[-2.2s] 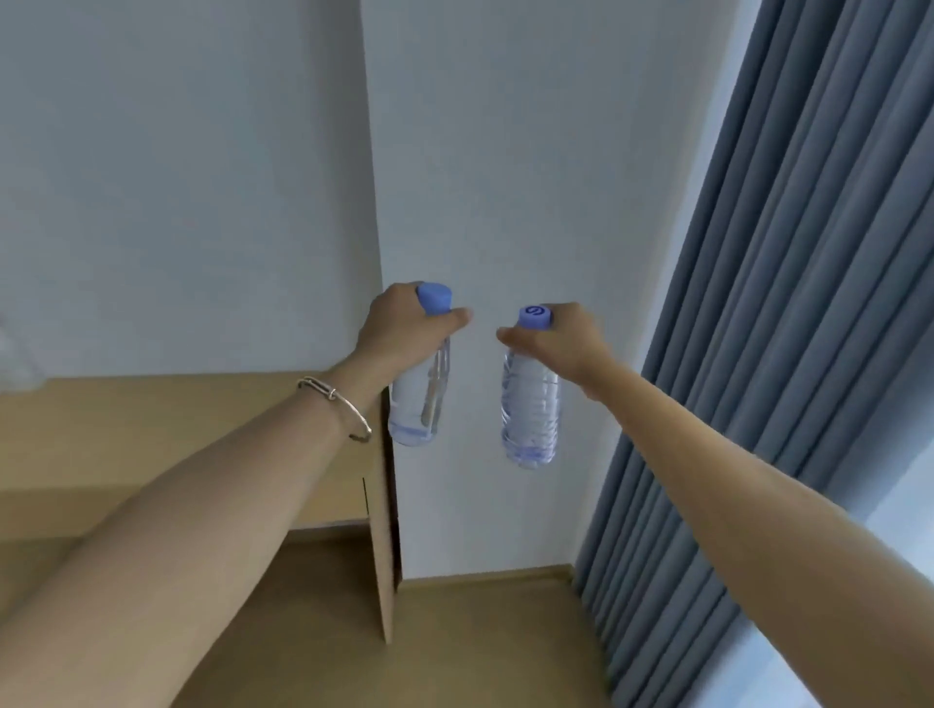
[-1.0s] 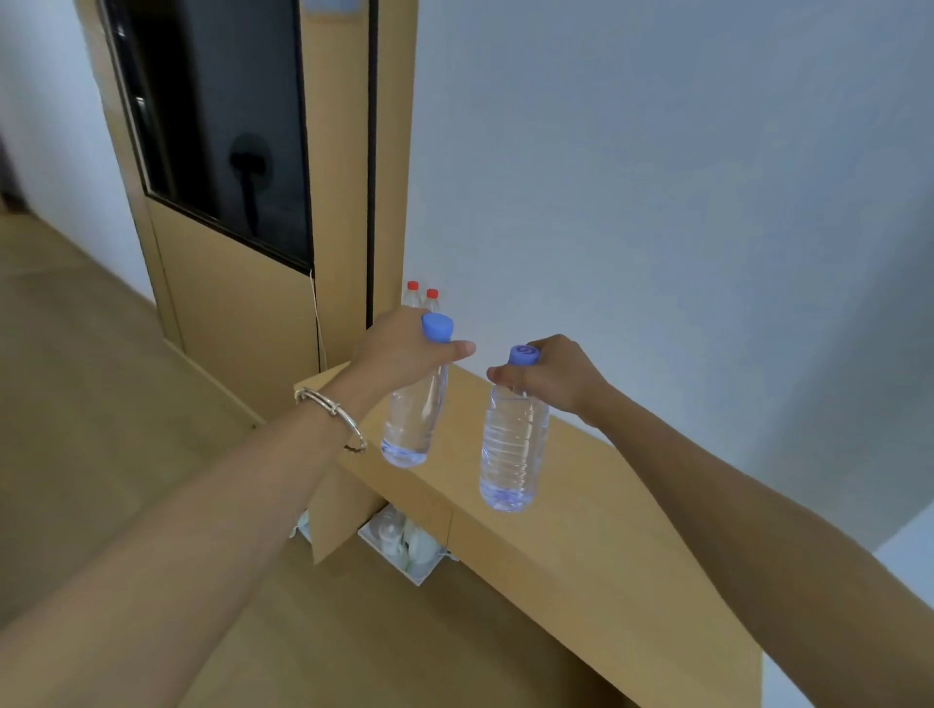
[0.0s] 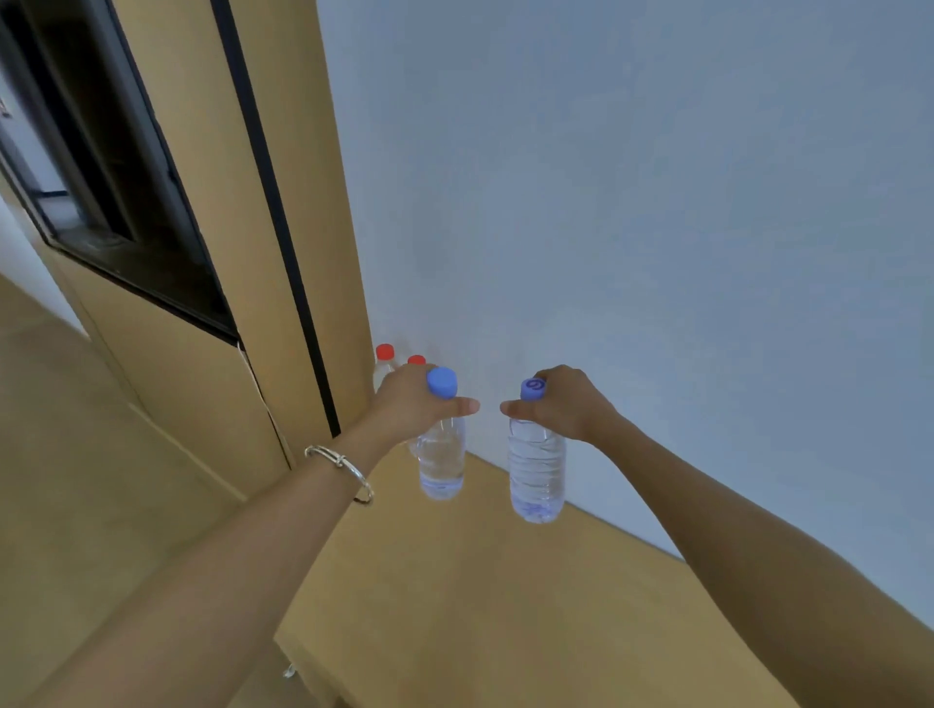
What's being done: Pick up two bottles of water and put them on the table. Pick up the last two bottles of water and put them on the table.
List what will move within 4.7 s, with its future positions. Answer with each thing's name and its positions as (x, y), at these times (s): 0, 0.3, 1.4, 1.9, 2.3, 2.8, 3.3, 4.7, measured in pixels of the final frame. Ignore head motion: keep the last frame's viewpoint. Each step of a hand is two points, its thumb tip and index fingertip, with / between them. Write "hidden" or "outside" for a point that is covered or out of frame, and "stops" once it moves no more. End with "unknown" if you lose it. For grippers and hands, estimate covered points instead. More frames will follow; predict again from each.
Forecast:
smooth water bottle with blue cap: (441, 441) (418, 393) (435, 408) (435, 411) (432, 414) (421, 407) (421, 407) hidden
ribbed water bottle with printed blue cap: (537, 457) (514, 450) (497, 465) (497, 465) (498, 466) (498, 470) (498, 470) hidden
left hand: (492, 400)/(445, 405) (464, 386)/(446, 384) (459, 414)/(466, 395) (454, 415)/(473, 407) (453, 419)/(471, 410) (458, 404)/(476, 384) (531, 392)/(547, 382) unknown
right hand: (505, 406)/(549, 402) (476, 397)/(503, 406) (463, 410)/(487, 417) (468, 414)/(488, 414) (467, 415)/(490, 414) (468, 413)/(508, 403) (539, 443)/(577, 441) unknown

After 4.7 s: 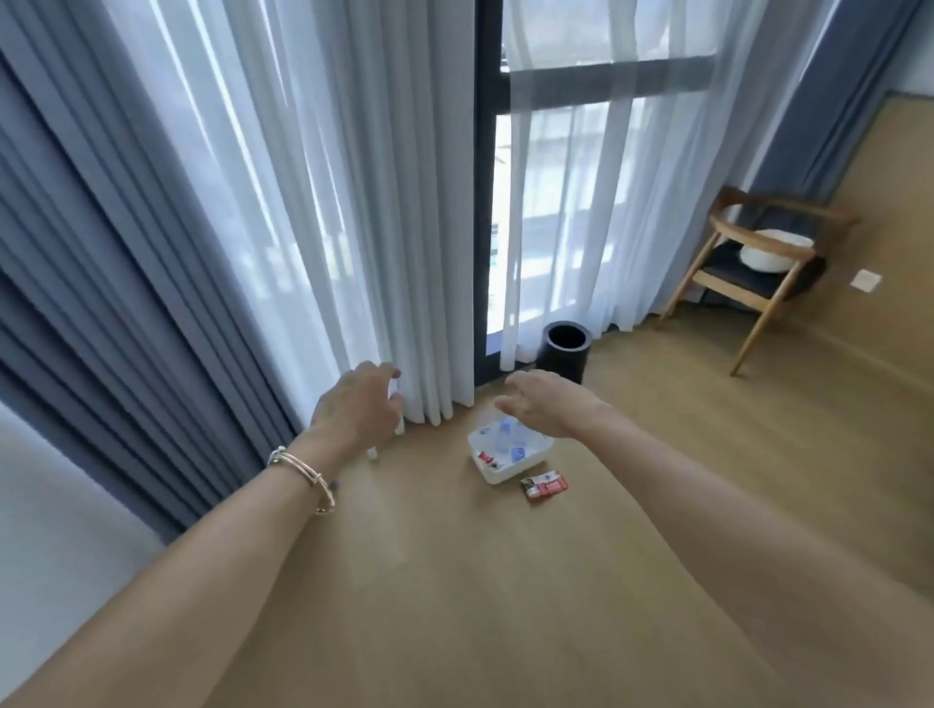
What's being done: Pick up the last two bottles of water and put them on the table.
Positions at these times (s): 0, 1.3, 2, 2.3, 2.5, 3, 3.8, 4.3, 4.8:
smooth water bottle with blue cap: (504, 436) (504, 436) (504, 436) (504, 436) (504, 436) (504, 436) (506, 434) (481, 335) (463, 139)
smooth water bottle with blue cap: (521, 435) (521, 435) (521, 435) (521, 435) (521, 435) (521, 435) (526, 431) (503, 326) (507, 143)
left hand: (396, 386)/(393, 367) (526, 288)/(521, 286) (523, 284)/(520, 289) (515, 339)/(510, 345) (513, 370)/(509, 376) (505, 424)/(505, 427) (510, 424)/(508, 422) (484, 317)/(483, 318) (469, 103)/(473, 103)
right hand: (495, 401)/(508, 391) (588, 290)/(588, 289) (559, 284)/(558, 286) (550, 337)/(545, 342) (540, 367)/(537, 370) (535, 417)/(531, 417) (528, 416)/(523, 418) (507, 307)/(502, 311) (505, 111)/(505, 112)

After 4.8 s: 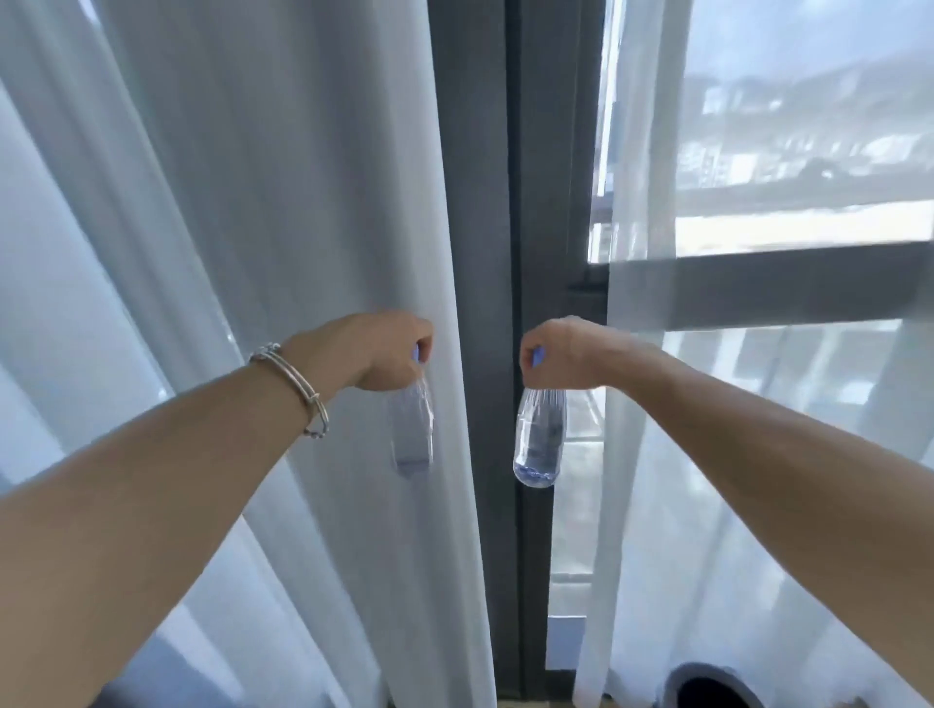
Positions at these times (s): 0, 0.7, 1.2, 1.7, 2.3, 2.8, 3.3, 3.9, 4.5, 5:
smooth water bottle with blue cap: (412, 416) (366, 238) (504, 299) (436, 357) hidden hidden hidden hidden hidden hidden
smooth water bottle with blue cap: (540, 423) (581, 231) (686, 300) (620, 349) outside hidden hidden hidden hidden hidden
left hand: (417, 357)/(424, 360) (390, 47)/(355, 76) (536, 137)/(499, 165) (461, 213)/(429, 238) unknown
right hand: (527, 372)/(524, 376) (558, 85)/(561, 101) (673, 186)/(671, 194) (599, 258)/(605, 267) outside unknown

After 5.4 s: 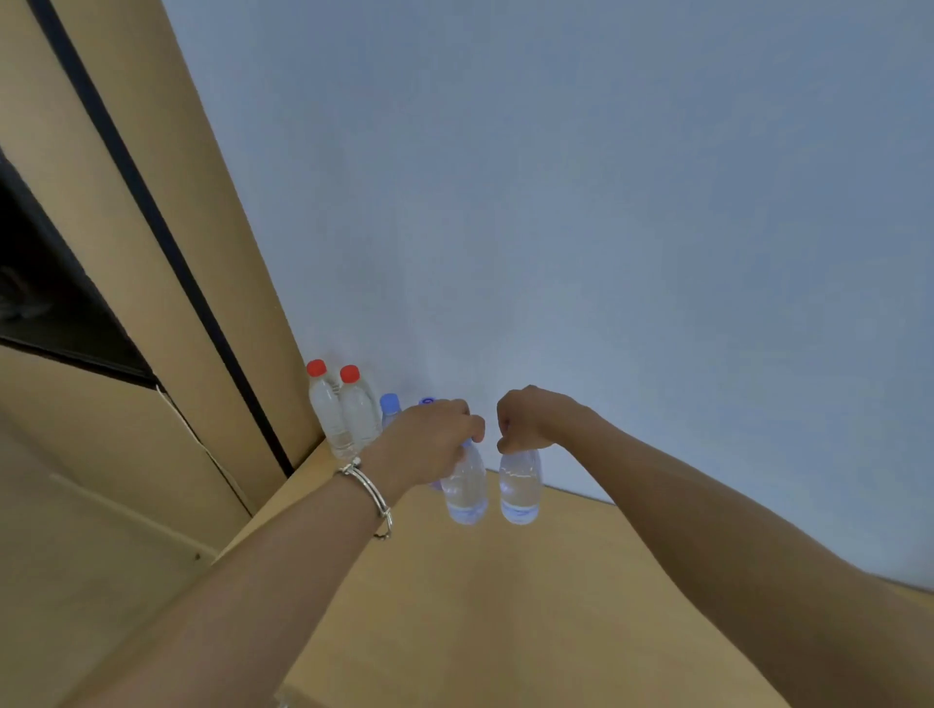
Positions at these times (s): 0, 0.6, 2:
smooth water bottle with blue cap: (464, 477) (474, 450) (461, 451)
smooth water bottle with blue cap: (520, 477) (523, 468) (494, 461)
left hand: (459, 439)/(478, 427) (469, 420)/(484, 421) (471, 420)/(485, 423)

